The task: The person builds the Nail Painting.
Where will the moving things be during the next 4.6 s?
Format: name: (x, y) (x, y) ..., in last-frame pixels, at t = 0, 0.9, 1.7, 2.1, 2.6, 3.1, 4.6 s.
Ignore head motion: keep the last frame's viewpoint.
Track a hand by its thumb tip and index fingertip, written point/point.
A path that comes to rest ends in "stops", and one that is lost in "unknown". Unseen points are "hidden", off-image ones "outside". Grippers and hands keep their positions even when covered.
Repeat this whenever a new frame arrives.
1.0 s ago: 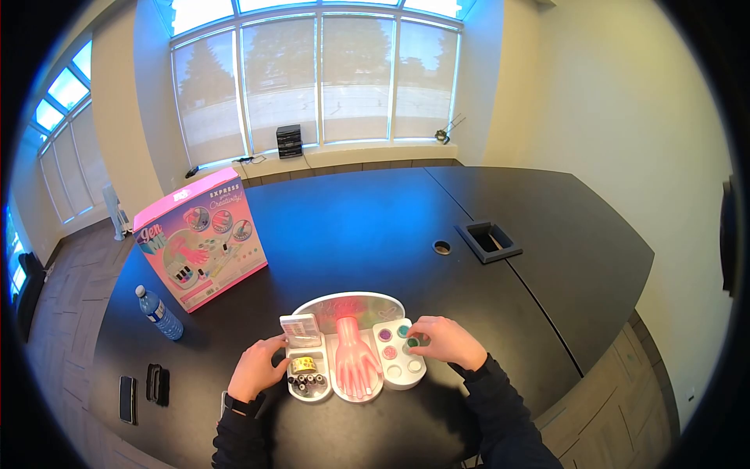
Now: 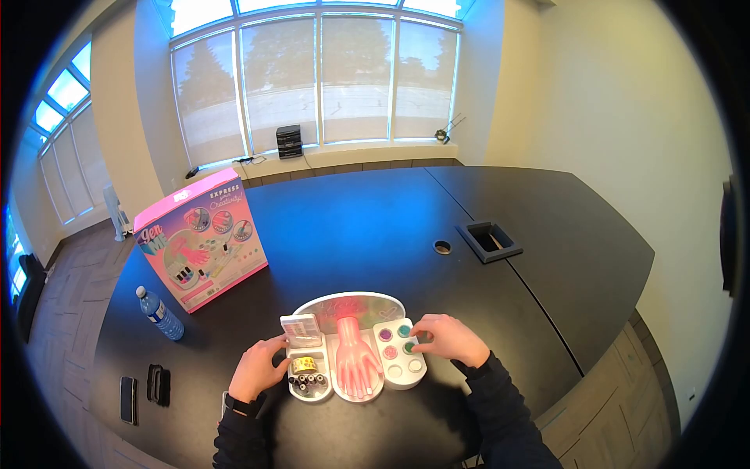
silver glitter pot: hidden (439, 340) (400, 358) (395, 367) stops
left hand: (290, 358)/(287, 344) (289, 358)/(287, 344) (289, 358)/(288, 344) (289, 358)/(287, 344) (289, 358)/(287, 345) (289, 358)/(288, 345) (252, 425)/(244, 419)
right hand: (413, 348)/(414, 336) (436, 344)/(441, 331) (398, 364)/(398, 351) (394, 373)/(394, 361) (395, 374)/(396, 362) (395, 375)/(395, 360) (430, 422)/(430, 405)

